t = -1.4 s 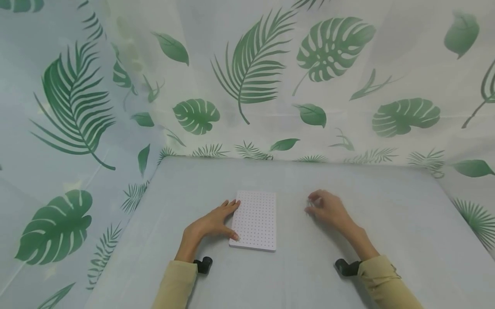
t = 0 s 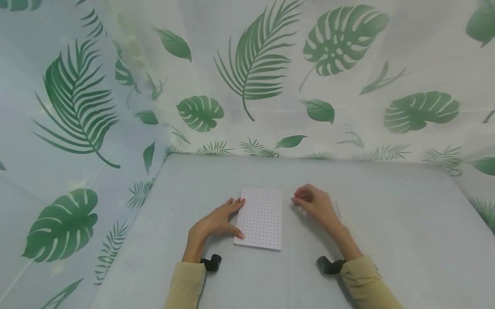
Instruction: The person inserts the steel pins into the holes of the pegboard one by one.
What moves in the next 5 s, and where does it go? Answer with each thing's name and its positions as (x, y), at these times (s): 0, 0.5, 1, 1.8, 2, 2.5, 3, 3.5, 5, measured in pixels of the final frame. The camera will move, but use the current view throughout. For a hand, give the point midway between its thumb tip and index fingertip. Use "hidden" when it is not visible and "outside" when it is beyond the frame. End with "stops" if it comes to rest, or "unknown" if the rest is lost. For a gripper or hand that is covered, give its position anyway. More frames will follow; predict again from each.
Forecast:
thin steel pin: (292, 201) (282, 199) (275, 199) stops
right hand: (303, 198) (293, 196) (285, 195) (281, 199) (282, 200) (286, 200) (301, 199) (318, 200) (325, 198)

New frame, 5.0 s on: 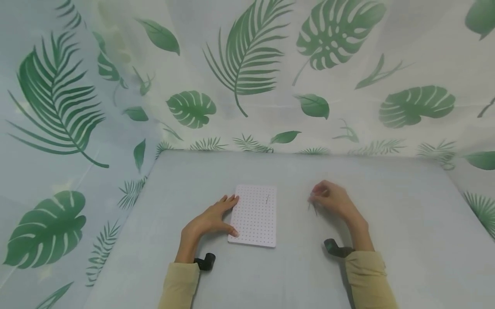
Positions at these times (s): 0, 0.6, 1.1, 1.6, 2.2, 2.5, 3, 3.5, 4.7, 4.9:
thin steel pin: (310, 202) (305, 200) (297, 197) (289, 195) (278, 197) (273, 198) stops
right hand: (320, 194) (315, 194) (307, 193) (298, 191) (289, 192) (285, 194) (281, 196) (281, 197) (324, 198) (324, 199)

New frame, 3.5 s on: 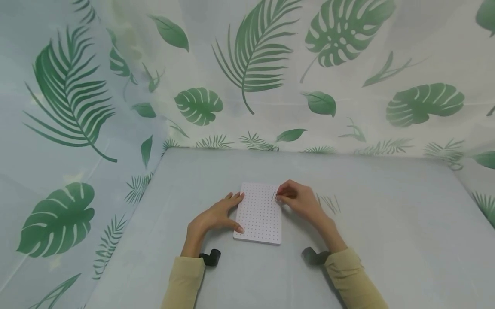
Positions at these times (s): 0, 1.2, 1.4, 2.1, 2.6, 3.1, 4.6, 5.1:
thin steel pin: hidden hidden hidden (319, 199) (319, 200) (306, 200) (277, 199) (274, 199)
right hand: (287, 195) (330, 197) (329, 198) (327, 200) (328, 196) (316, 197) (286, 196) (284, 198)

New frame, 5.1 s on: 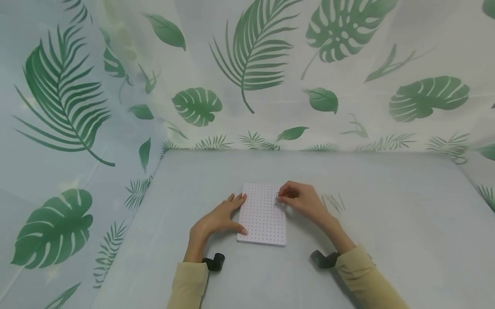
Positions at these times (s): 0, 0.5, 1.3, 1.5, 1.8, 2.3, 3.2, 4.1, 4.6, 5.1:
thin steel pin: hidden hidden hidden hidden hidden hidden (327, 202) (326, 201) (318, 204) (310, 202)
right hand: (287, 198) (286, 200) (314, 203) (323, 203) (332, 202) (334, 203) (336, 203) (336, 200) (330, 200) (321, 199)

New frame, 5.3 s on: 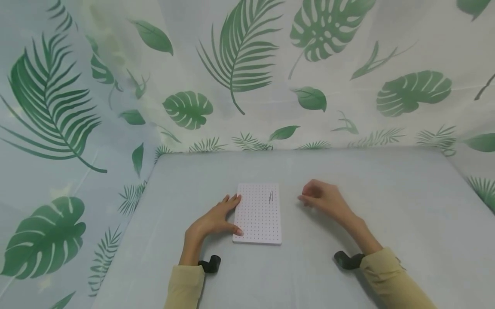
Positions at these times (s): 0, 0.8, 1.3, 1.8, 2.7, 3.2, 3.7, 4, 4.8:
thin steel pin: (299, 199) (284, 198) (275, 197) (274, 199) stops
right hand: (310, 197) (293, 195) (285, 193) (283, 197) (284, 200) (293, 200) (306, 199) (319, 197) (345, 197)

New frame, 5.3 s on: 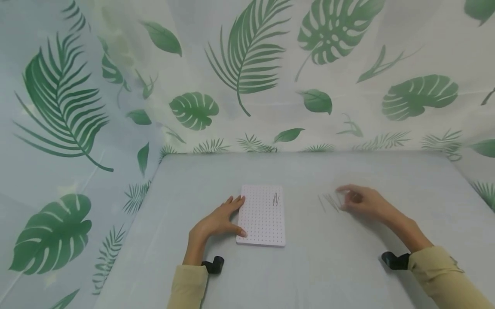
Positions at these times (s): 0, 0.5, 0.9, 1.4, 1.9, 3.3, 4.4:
thin steel pin: (339, 199) (339, 199) (343, 200) (341, 200) (336, 200) (304, 201) (278, 204)
right hand: (346, 198) (346, 199) (351, 197) (350, 196) (346, 196) (314, 198) (287, 203)

